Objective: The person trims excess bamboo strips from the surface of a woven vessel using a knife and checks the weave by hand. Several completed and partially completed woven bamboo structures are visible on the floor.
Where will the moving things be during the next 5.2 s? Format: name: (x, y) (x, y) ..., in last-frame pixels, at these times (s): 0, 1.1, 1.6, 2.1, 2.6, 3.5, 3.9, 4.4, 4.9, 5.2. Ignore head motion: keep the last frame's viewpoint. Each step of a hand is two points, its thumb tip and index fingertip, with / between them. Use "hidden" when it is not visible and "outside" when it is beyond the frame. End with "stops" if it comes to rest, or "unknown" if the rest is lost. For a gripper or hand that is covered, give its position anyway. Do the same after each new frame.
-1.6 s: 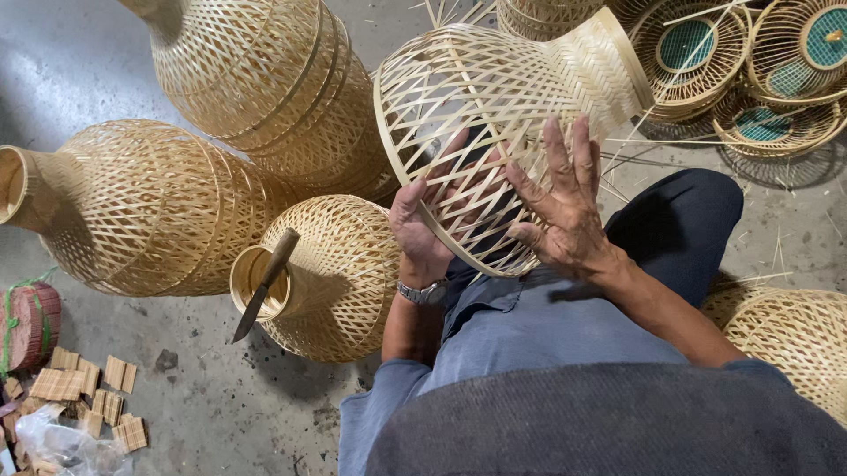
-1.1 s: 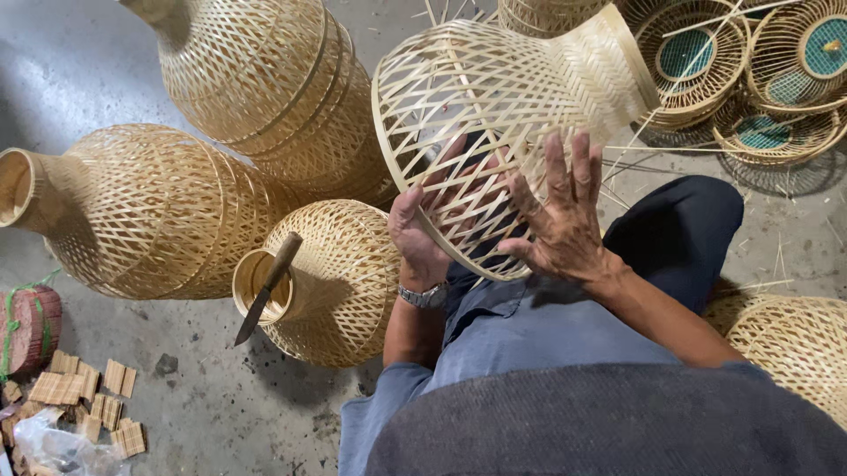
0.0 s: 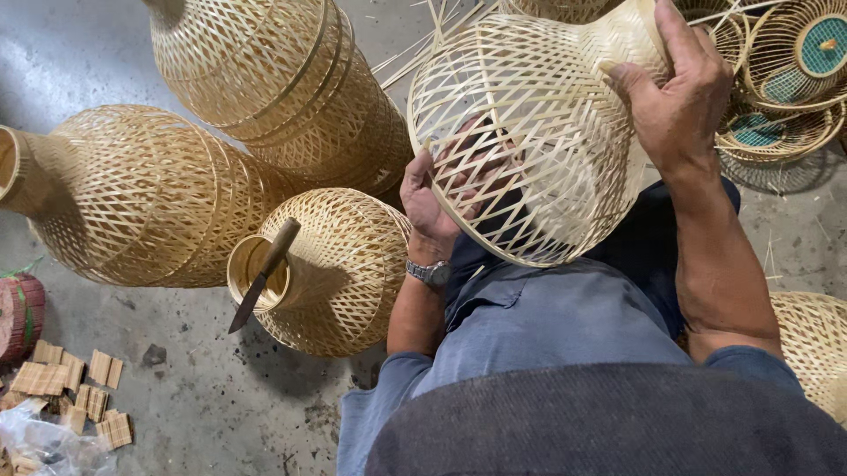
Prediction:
pale open-weave bamboo vessel: (536, 128) (524, 140) (546, 127) (585, 79) (590, 65) (587, 50) (591, 66) (584, 63) (596, 61) (595, 60)
left hand: (421, 151)/(464, 118) (432, 160)/(478, 127) (428, 158)/(472, 130) (463, 123)/(416, 86) (486, 136)/(430, 80) (505, 143)/(418, 104) (513, 125)/(425, 72) (507, 144)/(408, 97) (507, 125)/(429, 59) (509, 129)/(435, 70)
right hand: (613, 73)/(656, 8) (494, 225)/(520, 137) (655, 49)/outside (669, 52)/(684, 87) (648, 101)/(675, 135) (632, 136)/(633, 144) (624, 155)/(635, 162) (621, 167)/(630, 156) (649, 143)/(655, 143) (644, 154)/(647, 142)

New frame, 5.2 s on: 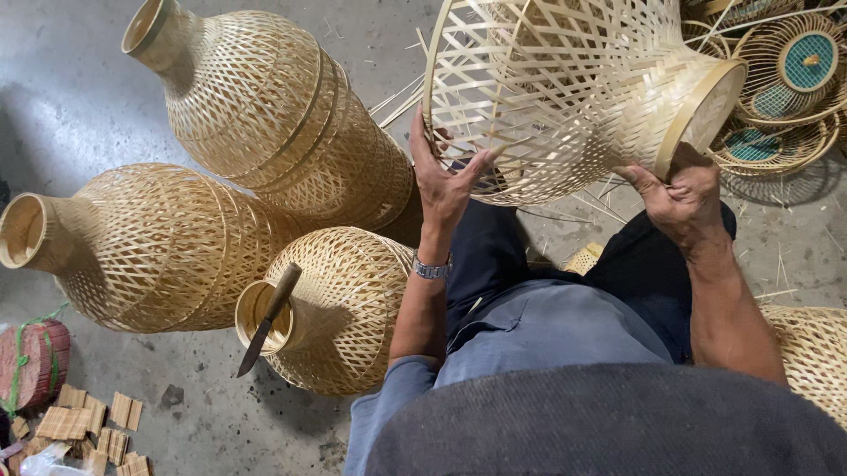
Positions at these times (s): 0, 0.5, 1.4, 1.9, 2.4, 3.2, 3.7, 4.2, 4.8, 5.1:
pale open-weave bamboo vessel: (569, 86) (582, 76) (538, 134) (530, 151) (529, 158) (524, 160) (553, 87) (542, 104) (539, 116) (547, 117)
left hand: (494, 153)/(421, 104) (424, 126)/(440, 111) (458, 133)/(493, 105) (459, 161)/(486, 134) (471, 177)/(490, 157) (467, 192)/(487, 166) (405, 174)/(461, 130) (429, 158)/(471, 143) (433, 169)/(494, 129) (450, 153)/(503, 129)
right hand: (626, 169)/(628, 158) (636, 157)/(641, 152) (543, 197)/(550, 168) (507, 223)/(514, 171) (500, 239)/(520, 173) (563, 190)/(598, 114) (667, 104)/(663, 96) (650, 124)/(654, 120) (648, 134)/(646, 133) (655, 136)/(658, 139)

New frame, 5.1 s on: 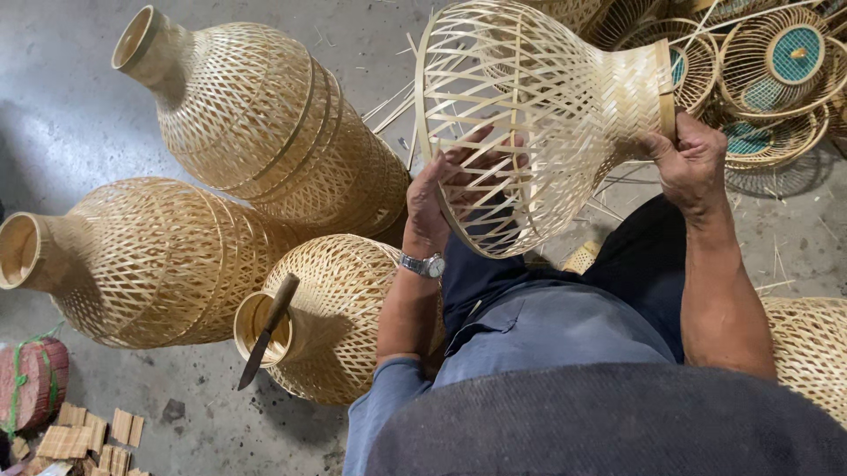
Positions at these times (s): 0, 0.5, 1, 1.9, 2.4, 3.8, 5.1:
pale open-weave bamboo vessel: (533, 119) (537, 134) (543, 149) (555, 159) (564, 159) (566, 163) (498, 133)
left hand: (438, 157)/(490, 133) (409, 142)/(473, 113) (436, 165)/(496, 118) (451, 194)/(505, 149) (444, 213)/(498, 166) (447, 226)/(504, 184) (426, 138)/(459, 97)
right hand: (639, 135)/(643, 137) (641, 171)/(643, 155) (647, 185)/(647, 169) (582, 207)/(595, 181) (523, 223)/(538, 198) (518, 220)/(537, 183) (660, 287)/(685, 280)

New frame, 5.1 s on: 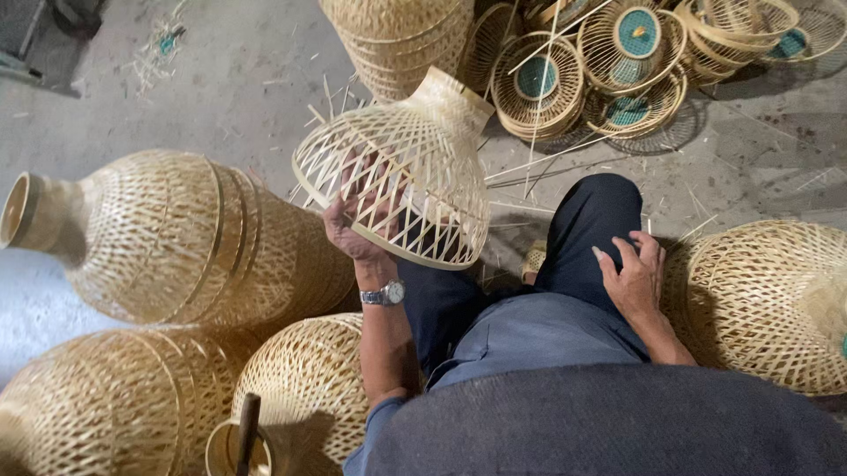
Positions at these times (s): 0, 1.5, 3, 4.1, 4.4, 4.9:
pale open-weave bamboo vessel: (401, 175) (434, 176) (440, 162) (368, 185) (381, 177) (374, 174)
knife with wooden handle: (246, 450) (246, 450) (228, 391) (374, 209) (382, 195) (402, 172)
left hand: (337, 202)/(355, 155) (367, 195)/(392, 151) (346, 186)/(372, 152) (313, 247)/(331, 186) (326, 242)/(341, 183) (326, 243)/(340, 180)
right hand: (598, 254)/(616, 240) outside (279, 340)/(242, 339) (445, 240)/(426, 210) (447, 227)/(427, 204) (466, 224)/(462, 187)

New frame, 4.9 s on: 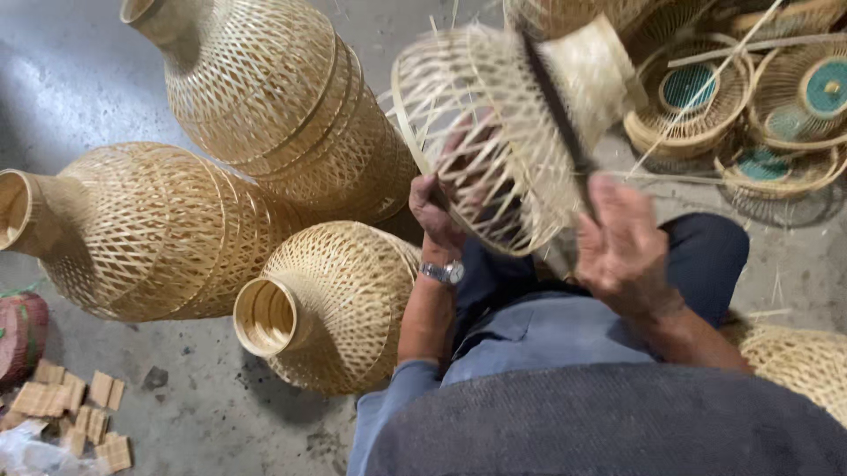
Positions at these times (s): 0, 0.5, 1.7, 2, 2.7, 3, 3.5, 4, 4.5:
pale open-weave bamboo vessel: (510, 126) (513, 127) (516, 165) (520, 166) (522, 174) (518, 182) (508, 172) (505, 165) (510, 173)
knife with wooden handle: (569, 139) (628, 109) (662, 92) (672, 92) (541, 192) (548, 202) (536, 190) (534, 197) (549, 201)
left hand: (430, 172)/(470, 116) (407, 159)/(450, 110) (431, 199)/(481, 147) (432, 206)/(485, 155) (428, 215)/(469, 170) (421, 212)/(461, 167) (423, 215)/(458, 154) (408, 192)/(439, 139) (395, 176)/(443, 139)
right hand: (577, 220)/(599, 182) (635, 151)/(636, 141) (623, 134)/(650, 133) (632, 132)/(654, 139) (565, 245)/(567, 200) (575, 263)/(581, 231) (553, 248)/(561, 200) (558, 251)/(561, 212) (562, 257)/(577, 210)

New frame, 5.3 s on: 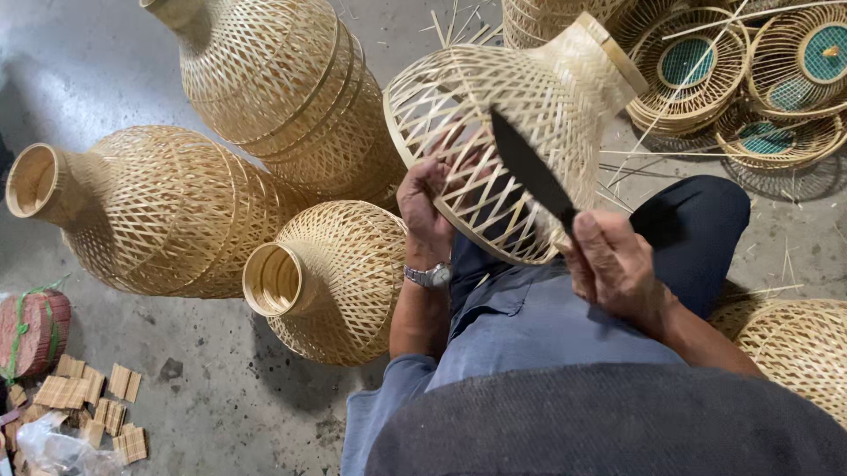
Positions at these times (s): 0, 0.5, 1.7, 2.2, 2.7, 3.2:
pale open-weave bamboo vessel: (506, 139) (514, 103) (555, 132) (563, 108) (570, 111) (565, 129)
knife with wooden handle: (549, 192) (556, 139) (706, 47) (712, 58) (726, 47) (706, 49)
left hand: (426, 171)/(441, 150) (434, 127)/(454, 107) (462, 117)/(480, 99) (485, 110)/(463, 93) (463, 140)/(503, 117) (483, 134)/(523, 114)
right hand: (562, 242)/(563, 219) (571, 203)/(581, 163) (663, 95)/(679, 93) (669, 109)/(691, 96) (677, 85)/(703, 78) (665, 96)/(685, 87)

